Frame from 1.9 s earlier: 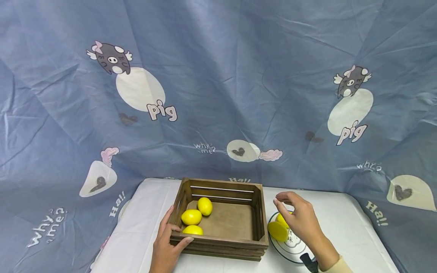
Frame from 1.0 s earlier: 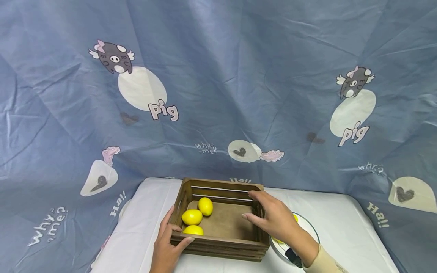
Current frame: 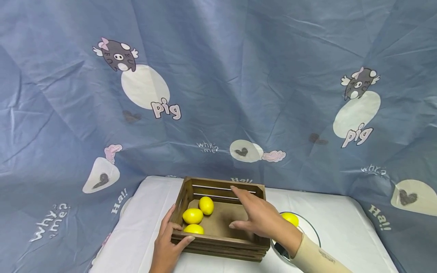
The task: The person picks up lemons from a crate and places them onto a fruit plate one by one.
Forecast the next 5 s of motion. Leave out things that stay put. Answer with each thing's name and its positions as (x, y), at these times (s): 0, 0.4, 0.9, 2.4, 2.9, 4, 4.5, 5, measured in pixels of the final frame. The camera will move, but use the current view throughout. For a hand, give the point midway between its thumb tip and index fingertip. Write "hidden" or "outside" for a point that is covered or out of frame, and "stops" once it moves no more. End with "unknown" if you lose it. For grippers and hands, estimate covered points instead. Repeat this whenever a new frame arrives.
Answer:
right hand: (226, 205) (222, 203) (214, 202) (201, 206) (200, 210) (204, 214) (206, 216) (207, 217)

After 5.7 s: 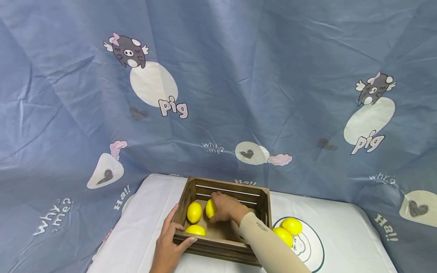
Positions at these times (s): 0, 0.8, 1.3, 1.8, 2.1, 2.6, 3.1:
yellow lemon: (211, 209) (214, 200) (220, 201) (232, 202) (244, 208) (260, 225) (283, 240)
right hand: (208, 212) (208, 202) (214, 202) (226, 204) (238, 209) (252, 226) (273, 239)

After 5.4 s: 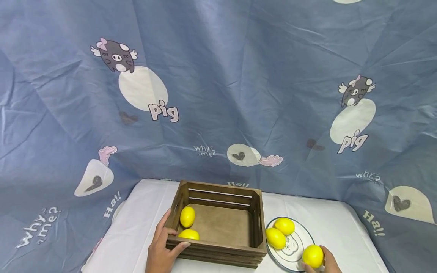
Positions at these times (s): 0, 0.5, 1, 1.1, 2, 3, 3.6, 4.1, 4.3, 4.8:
yellow lemon: hidden (309, 249) (306, 246) (305, 245) (300, 240) (298, 238) (300, 237) stops

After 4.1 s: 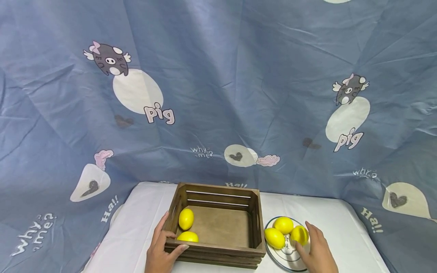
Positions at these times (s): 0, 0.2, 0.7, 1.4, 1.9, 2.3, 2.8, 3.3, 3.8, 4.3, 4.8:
right hand: (295, 233) (294, 228) (284, 214) (251, 206) (235, 208) (222, 208) (207, 212) (193, 221) (189, 228) (184, 239) (183, 239)

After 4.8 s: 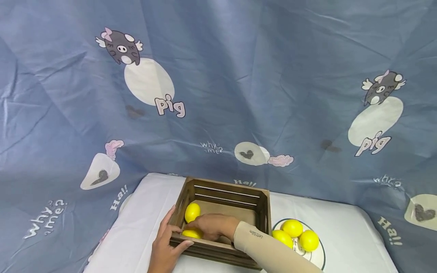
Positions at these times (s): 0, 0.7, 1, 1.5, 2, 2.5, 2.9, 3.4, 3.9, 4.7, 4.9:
yellow lemon: (192, 234) (197, 235) (201, 235) (212, 229) (208, 222) (211, 205) (212, 193) (213, 191) (218, 198) (234, 209) (239, 213)
right hand: (188, 235) (193, 237) (197, 236) (208, 232) (206, 225) (204, 209) (205, 196) (205, 193) (210, 199) (225, 210) (230, 214)

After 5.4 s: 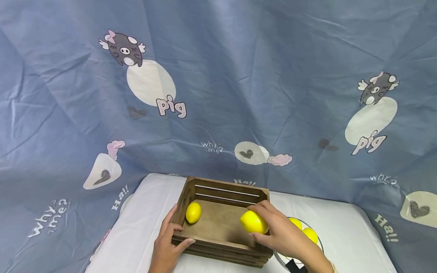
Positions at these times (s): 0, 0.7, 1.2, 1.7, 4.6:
yellow lemon: (254, 223) (271, 233) (286, 241) (298, 250) hidden
right hand: (244, 223) (259, 233) (273, 238) (285, 245) unknown

